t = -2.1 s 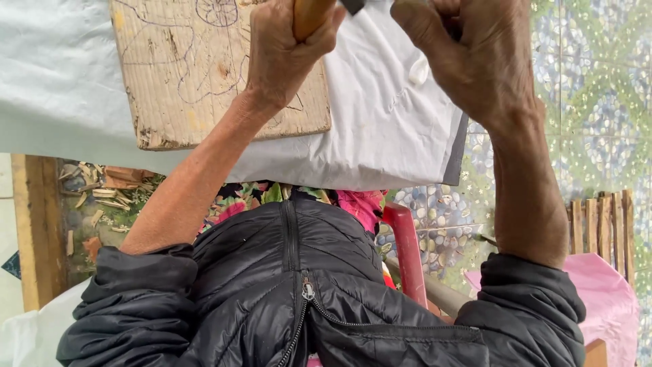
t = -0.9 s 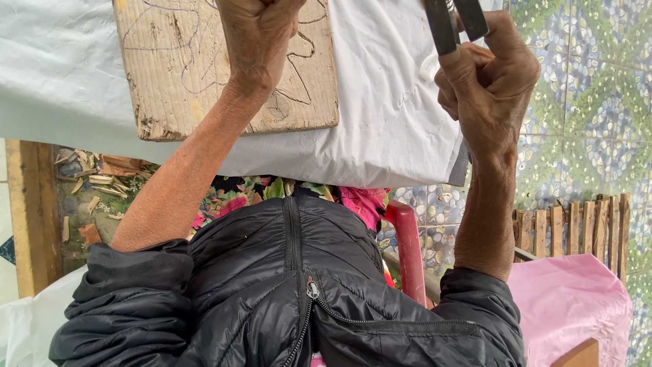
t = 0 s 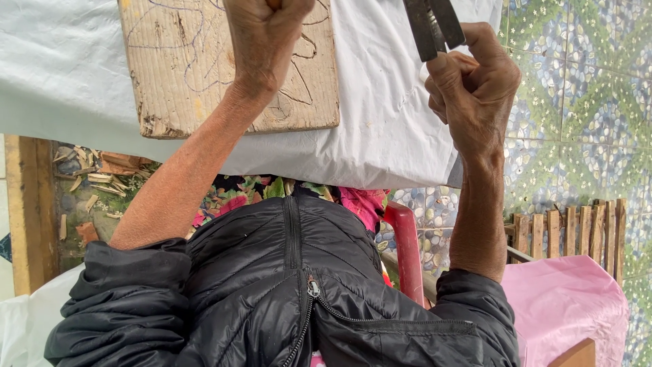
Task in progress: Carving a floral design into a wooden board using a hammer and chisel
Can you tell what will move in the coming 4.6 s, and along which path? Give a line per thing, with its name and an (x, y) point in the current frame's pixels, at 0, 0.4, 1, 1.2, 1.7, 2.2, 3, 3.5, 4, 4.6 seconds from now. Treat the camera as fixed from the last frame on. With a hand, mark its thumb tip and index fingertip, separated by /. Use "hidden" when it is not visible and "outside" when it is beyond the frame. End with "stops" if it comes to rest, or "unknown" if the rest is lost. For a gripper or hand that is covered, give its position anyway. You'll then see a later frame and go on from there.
wooden-handled chisel: (274, 4) (299, 1) (309, 3) (311, 6) outside outside outside outside outside outside
claw hammer with black handle: (440, 35) (432, 14) outside (413, 24) (408, 83) (384, 112) (383, 113) hidden hidden (404, 92)
left hand: outside/(280, 24) outside/(315, 7) outside/(313, 16) (340, 6)/(319, 16) outside outside/(262, 8) outside/(256, 11) outside/(295, 1) outside/(310, 6) outside

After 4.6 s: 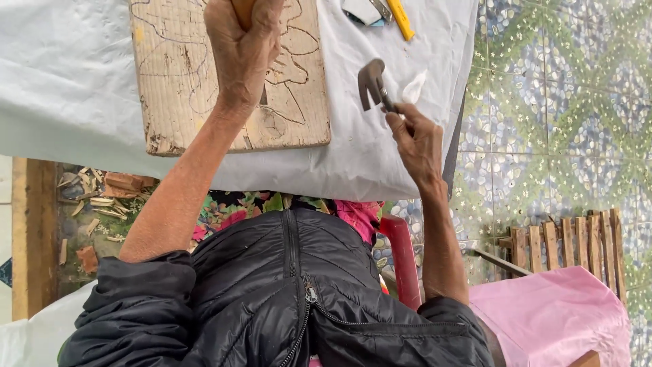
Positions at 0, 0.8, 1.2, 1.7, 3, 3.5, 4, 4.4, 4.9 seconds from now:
wooden-handled chisel: (246, 15) (257, 27) (282, 28) (301, 33) (300, 32) (220, 69) (238, 42) (261, 39) (272, 42)
claw hammer with black handle: (390, 106) (378, 115) (389, 105) (370, 19) (366, 23) (392, 111) (376, 121) stops
left hand: (272, 10)/(267, 28) (291, 9)/(271, 41) (317, 15)/(295, 44) (330, 23)/(303, 48) (324, 27)/(292, 56) (263, 71)/(253, 72) (271, 38)/(277, 36) (296, 25)/(269, 55) (307, 28)/(272, 59)
right hand: (390, 115)/(385, 106) (380, 124)/(381, 121) (391, 115)/(391, 105) (427, 16)/(445, 37) (385, 27)/(377, 36) (392, 117)/(384, 112) (378, 130)/(376, 124) stops

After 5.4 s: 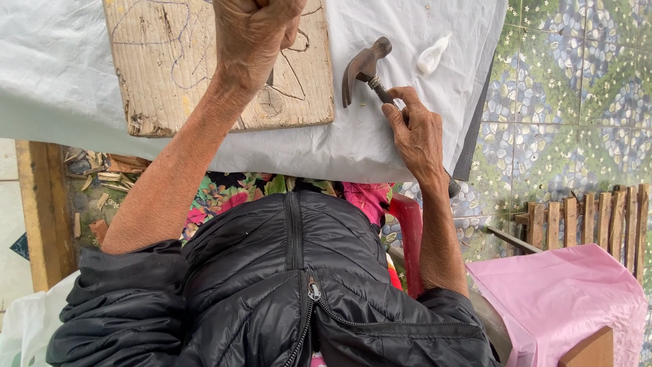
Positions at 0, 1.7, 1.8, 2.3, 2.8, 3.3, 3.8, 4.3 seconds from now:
wooden-handled chisel: (262, 3) outside outside (191, 80) (177, 51) (223, 11) (246, 10) (246, 6)
claw hammer with black handle: (386, 97) outside outside (402, 79) (393, 88) stops
left hand: outside/(269, 28) (330, 1)/(295, 24) outside/(302, 21) (248, 80)/(234, 77) (231, 57)/(224, 54) outside/(238, 41) outside/(281, 15) outside
right hand: (388, 108)/(387, 101) outside outside (402, 91)/(394, 83) (393, 98)/(393, 90) stops

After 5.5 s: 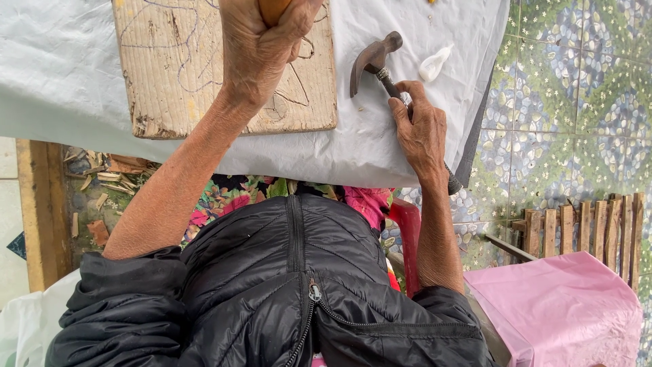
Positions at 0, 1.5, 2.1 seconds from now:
wooden-handled chisel: (272, 12) (305, 9) (309, 12)
claw hammer with black handle: (393, 92) outside outside
left hand: outside/(282, 32) (341, 17)/(311, 37) (345, 19)/(315, 35)
right hand: (394, 101)/(396, 92) (481, 14)/outside outside

